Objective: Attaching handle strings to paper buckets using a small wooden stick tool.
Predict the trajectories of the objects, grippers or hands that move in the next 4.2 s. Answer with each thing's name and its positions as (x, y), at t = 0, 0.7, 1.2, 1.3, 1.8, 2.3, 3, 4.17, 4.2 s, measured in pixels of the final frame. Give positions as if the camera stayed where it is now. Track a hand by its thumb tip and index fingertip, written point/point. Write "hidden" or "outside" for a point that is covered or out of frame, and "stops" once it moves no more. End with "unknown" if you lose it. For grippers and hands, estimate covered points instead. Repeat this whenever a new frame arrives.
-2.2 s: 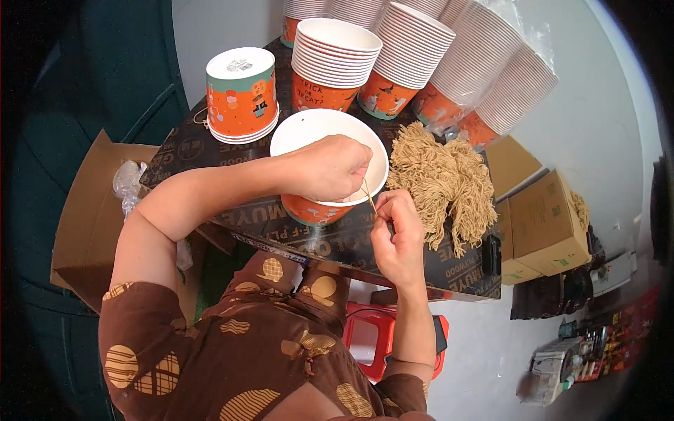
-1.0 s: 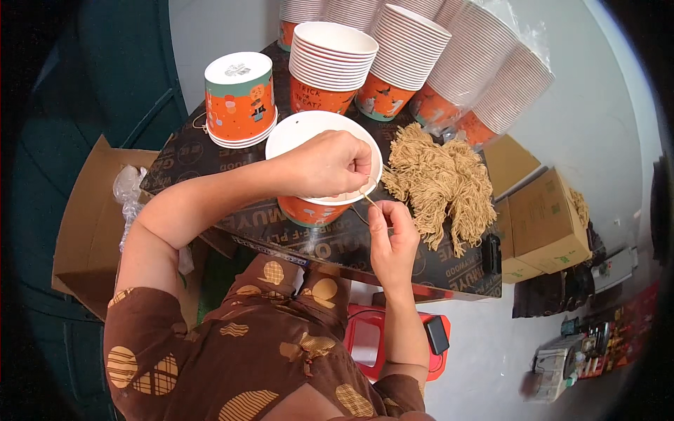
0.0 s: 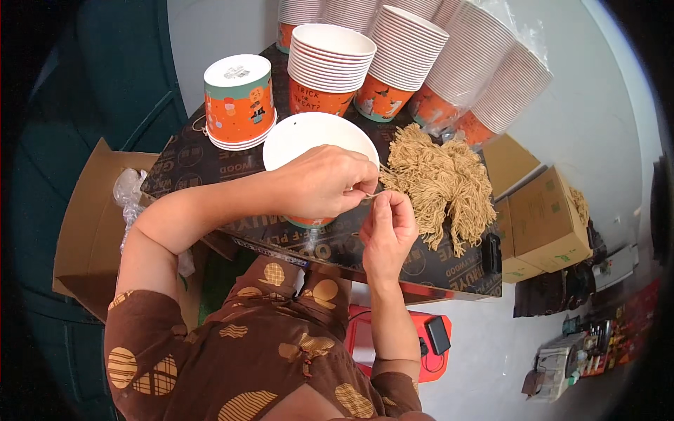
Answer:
orange paper bucket with white interior: (320, 168) (320, 168) (320, 168) (320, 168) (320, 168) (320, 168) (320, 168) (342, 180) (343, 180)
tan twine handle string: (373, 197) (368, 195) (365, 196) (365, 196) (368, 201) (374, 220) (380, 224) stops
left hand: (355, 195)/(359, 190) (358, 193)/(358, 185) (362, 184)/(363, 180) (357, 186)/(358, 181) (352, 190)/(348, 193) (346, 191)/(340, 196) (333, 153)/(338, 157) (369, 232)/(377, 214) (374, 231)/(382, 214)
right hand: (383, 196)/(375, 201) (368, 199)/(366, 196) (373, 197)/(366, 201) (375, 197)/(367, 202) (374, 204)/(372, 201) (386, 231)/(383, 226) (389, 245)/(384, 232) (397, 339)/(399, 326) (385, 336)/(390, 325)

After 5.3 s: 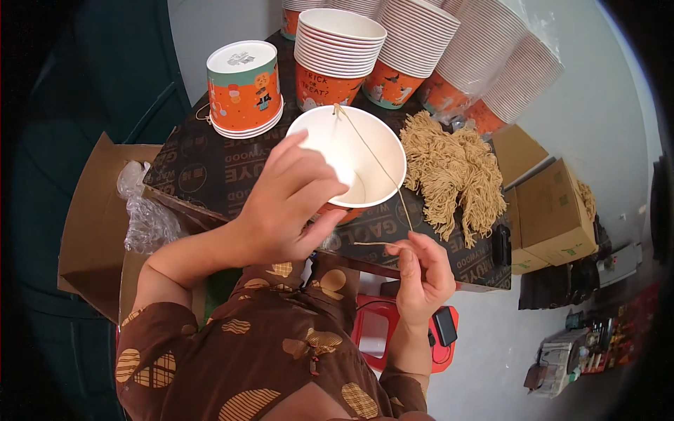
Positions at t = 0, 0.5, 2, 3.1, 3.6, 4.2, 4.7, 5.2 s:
tan twine handle string: (396, 187) (397, 186) (399, 179) (397, 175) (393, 170) (391, 162) (392, 165) (391, 186)
left hand: (337, 207)/(339, 191) (363, 262)/(356, 252) (307, 215)/(312, 218) (351, 191)/(343, 192) (354, 209)/(343, 205) (366, 205)/(357, 203) (383, 203)/(378, 205) (387, 214)/(382, 210)
right hand: (401, 250)/(407, 233) (400, 253)/(404, 237) (369, 231)/(375, 233) (361, 222)/(369, 222) (377, 212)/(380, 207) (386, 209)/(390, 205) (398, 218)/(400, 217) (400, 187)/(406, 183)

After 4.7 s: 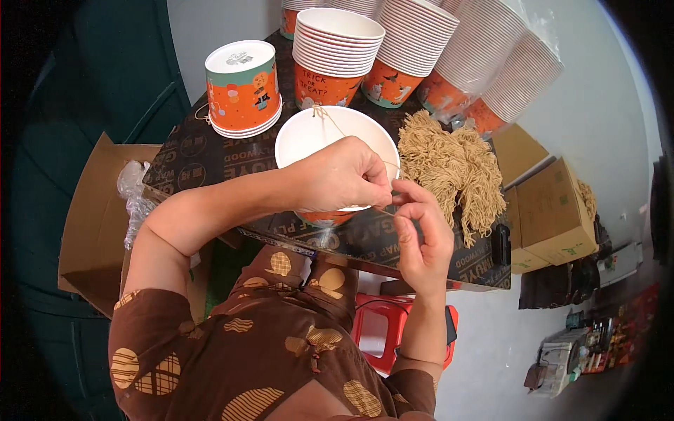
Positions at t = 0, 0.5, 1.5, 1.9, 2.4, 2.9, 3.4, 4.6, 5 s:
tan twine handle string: (390, 164) (389, 185) (383, 187) (383, 182) (385, 189) (382, 185) (381, 193) stops
left hand: (381, 202)/(376, 205) (385, 213)/(380, 209) (381, 199)/(381, 192) (380, 201)/(379, 192) (377, 201)/(377, 195) (378, 205)/(379, 194) (373, 200)/(370, 192) stops
right hand: (396, 217)/(399, 216) (398, 186)/(404, 182) (394, 206)/(397, 193) (392, 206)/(394, 200) (382, 218)/(389, 212) (381, 212)/(386, 213) (397, 204)/(399, 198) (377, 203)/(376, 196) (376, 204)/(378, 200)

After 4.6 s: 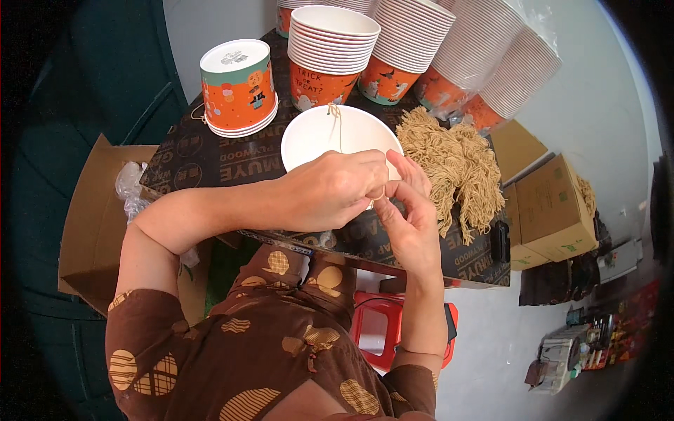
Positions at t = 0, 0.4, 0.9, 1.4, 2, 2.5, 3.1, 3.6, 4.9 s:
tan twine handle string: (376, 196) (376, 195) (376, 194) (371, 197) (369, 200) (373, 209) (366, 204) (366, 194) (362, 170)
left hand: (369, 197)/(369, 192) (369, 197)/(367, 191) (369, 185)/(364, 180) (361, 178)/(359, 177) (367, 186)/(354, 188) (380, 193)/(374, 196) (369, 199)/(370, 190) (365, 187)/(393, 167) (334, 222)/(339, 218)
right hand: (374, 201)/(372, 194) (372, 202)/(375, 198) (384, 217)/(388, 208) (380, 230)/(384, 220) (375, 216)/(377, 216) (374, 224)/(377, 221) (375, 215)/(379, 209) (361, 214)/(365, 210) (359, 213)/(364, 210)

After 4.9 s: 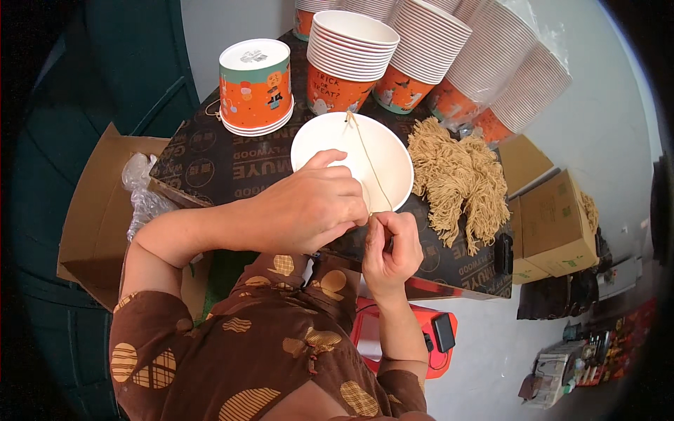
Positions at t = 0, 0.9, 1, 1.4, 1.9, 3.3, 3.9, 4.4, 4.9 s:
tan twine handle string: (377, 177) (381, 177) (382, 177) (380, 178) (380, 178) (384, 191) (376, 188) (390, 183) (390, 181)
left hand: (347, 226)/(353, 222) (354, 203)/(360, 209) (346, 207)/(354, 209) (355, 219)/(355, 212) (358, 220)/(356, 216) (347, 215)/(340, 210) (348, 210)/(344, 208) (348, 196)/(354, 185) (361, 214)/(354, 213)
right hand: (371, 219)/(377, 216) (369, 219)/(373, 213) (373, 219)/(373, 214) (369, 220)/(375, 213) (373, 221)/(374, 214) (392, 241)/(388, 246) (396, 242)/(392, 247) (402, 247)/(406, 231) (363, 230)/(373, 229)

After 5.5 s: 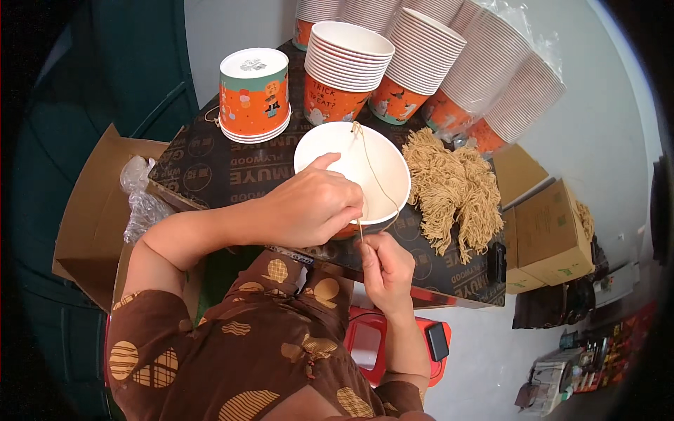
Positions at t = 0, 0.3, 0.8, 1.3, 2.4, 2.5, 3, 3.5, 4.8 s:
orange paper bucket with white interior: (351, 180) (351, 180) (350, 182) (311, 201) (203, 34) (229, 33) (264, 48) (273, 71) (270, 110)
left hand: (353, 213)/(348, 213) (321, 138)/(324, 139) (394, 149)/(410, 145) (337, 148)/(336, 144) (234, 38)/(230, 36) (256, 45)/(252, 43) (275, 87)/(273, 85) (278, 113)/(275, 111) (238, 171)/(246, 157)
right hand: (361, 249)/(362, 243) (411, 258)/(407, 248) (440, 252)/(431, 252) (443, 255)/(435, 253) (444, 260)/(436, 256) (444, 261)/(436, 257) (443, 262)/(436, 258) (439, 261)/(433, 257) (447, 255)/(439, 253)

